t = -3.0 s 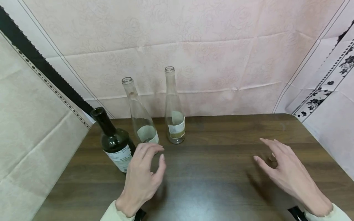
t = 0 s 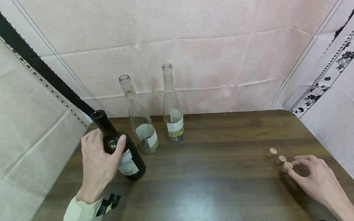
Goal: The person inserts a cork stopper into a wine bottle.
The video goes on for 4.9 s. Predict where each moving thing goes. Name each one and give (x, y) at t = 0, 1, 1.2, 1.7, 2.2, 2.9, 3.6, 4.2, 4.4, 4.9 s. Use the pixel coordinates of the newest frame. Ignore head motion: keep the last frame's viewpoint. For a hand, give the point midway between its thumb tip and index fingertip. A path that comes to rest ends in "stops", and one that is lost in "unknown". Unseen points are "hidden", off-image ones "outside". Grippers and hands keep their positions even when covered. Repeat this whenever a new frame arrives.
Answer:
dark green wine bottle: (123, 150) (131, 154) (136, 155) (146, 154) (156, 154) (169, 153) (185, 151) (200, 150) (204, 150) (213, 152)
tan cork stopper: (287, 167) (275, 153) (271, 149) (262, 141) (257, 136) (253, 130) (243, 125) (239, 119) (235, 115) (222, 113)
left hand: (117, 137) (132, 145) (137, 144) (148, 143) (159, 144) (173, 146) (190, 144) (205, 146) (209, 146) (218, 147)
right hand: (286, 168) (275, 155) (271, 151) (261, 143) (257, 140) (255, 131) (244, 126) (241, 119) (239, 115) (227, 112)

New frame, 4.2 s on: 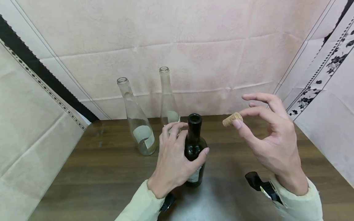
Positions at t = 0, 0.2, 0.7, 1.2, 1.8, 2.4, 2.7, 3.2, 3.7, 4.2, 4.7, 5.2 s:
dark green wine bottle: (195, 150) (200, 150) (208, 151) (209, 151) (208, 152) (209, 152) (209, 152) (209, 153) (208, 152) (206, 152) (195, 152) (184, 152)
tan cork stopper: (232, 120) (229, 115) (217, 113) (214, 114) (215, 113) (215, 114) (213, 113) (212, 116) (212, 117) (210, 115) (195, 115) (178, 115)
left hand: (201, 146) (205, 147) (213, 147) (214, 147) (214, 147) (214, 148) (214, 148) (214, 147) (213, 147) (211, 147) (200, 148) (188, 147)
right hand: (235, 120) (232, 115) (221, 113) (218, 113) (215, 110) (214, 113) (211, 113) (210, 112) (208, 115) (221, 110) (236, 118) (246, 126)

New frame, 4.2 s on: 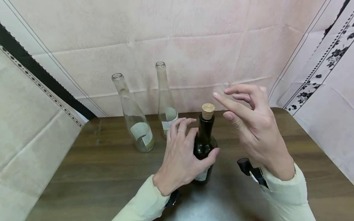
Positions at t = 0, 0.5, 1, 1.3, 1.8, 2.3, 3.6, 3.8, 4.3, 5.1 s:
dark green wine bottle: (204, 149) (193, 149) (181, 150) (174, 150) (165, 150) (151, 149) (120, 149) (114, 146) (106, 142) (101, 140)
tan cork stopper: (208, 111) (192, 111) (175, 112) (162, 112) (158, 113) (140, 113) (97, 110) (91, 109) (78, 105) (76, 102)
left hand: (209, 144) (198, 145) (186, 144) (179, 141) (171, 143) (157, 143) (123, 140) (116, 138) (105, 132) (89, 122)
right hand: (218, 106) (234, 114) (244, 123) (253, 130) (260, 139) (269, 149) (275, 156) stops

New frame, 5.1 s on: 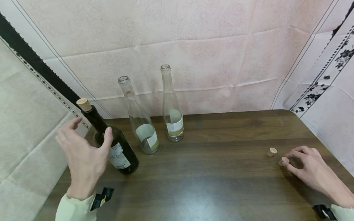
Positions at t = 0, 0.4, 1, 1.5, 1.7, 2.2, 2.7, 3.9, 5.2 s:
clear glass bottle: (139, 117) (139, 117) (139, 117) (139, 117) (139, 117) (140, 113) (142, 116) (153, 134) (177, 146)
tan cork stopper: (284, 161) (284, 161) (284, 161) (284, 161) (284, 161) (282, 162) (282, 162) (272, 150) (243, 131)
left hand: (96, 123) (123, 134) (132, 104) (132, 102) (134, 103) (139, 107) (141, 111) (156, 127) (185, 138)
right hand: (283, 160) (282, 159) (282, 160) (280, 161) (280, 161) (280, 160) (280, 161) (271, 152) (246, 133)

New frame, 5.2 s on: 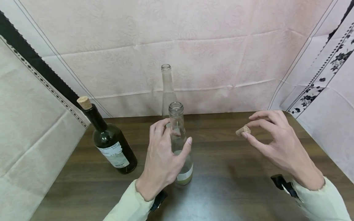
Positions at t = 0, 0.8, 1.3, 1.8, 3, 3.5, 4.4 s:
clear glass bottle: (180, 145) (199, 146) (209, 147) (213, 149) (214, 149) (213, 150) (193, 142)
tan cork stopper: (243, 131) (237, 120) (241, 108) (225, 107) (219, 111) (218, 110) (192, 99)
left hand: (185, 137) (204, 143) (214, 146) (218, 148) (218, 149) (216, 149) (198, 139)
right hand: (245, 133) (237, 118) (244, 104) (229, 105) (218, 108) (219, 111) (245, 118)

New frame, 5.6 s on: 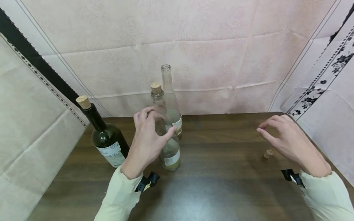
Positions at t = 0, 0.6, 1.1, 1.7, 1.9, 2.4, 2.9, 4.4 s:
clear glass bottle: (165, 131) (156, 123) (152, 120) (144, 113) (140, 112) stops
tan cork stopper: (157, 88) (144, 84) (136, 80) (128, 76) (125, 75) stops
left hand: (169, 126) (158, 117) (152, 112) (145, 106) (143, 105) (137, 99) (152, 98) (172, 100)
right hand: (257, 131) (264, 140) (267, 154) (266, 156) (267, 156) (266, 156) (266, 156) (264, 152)

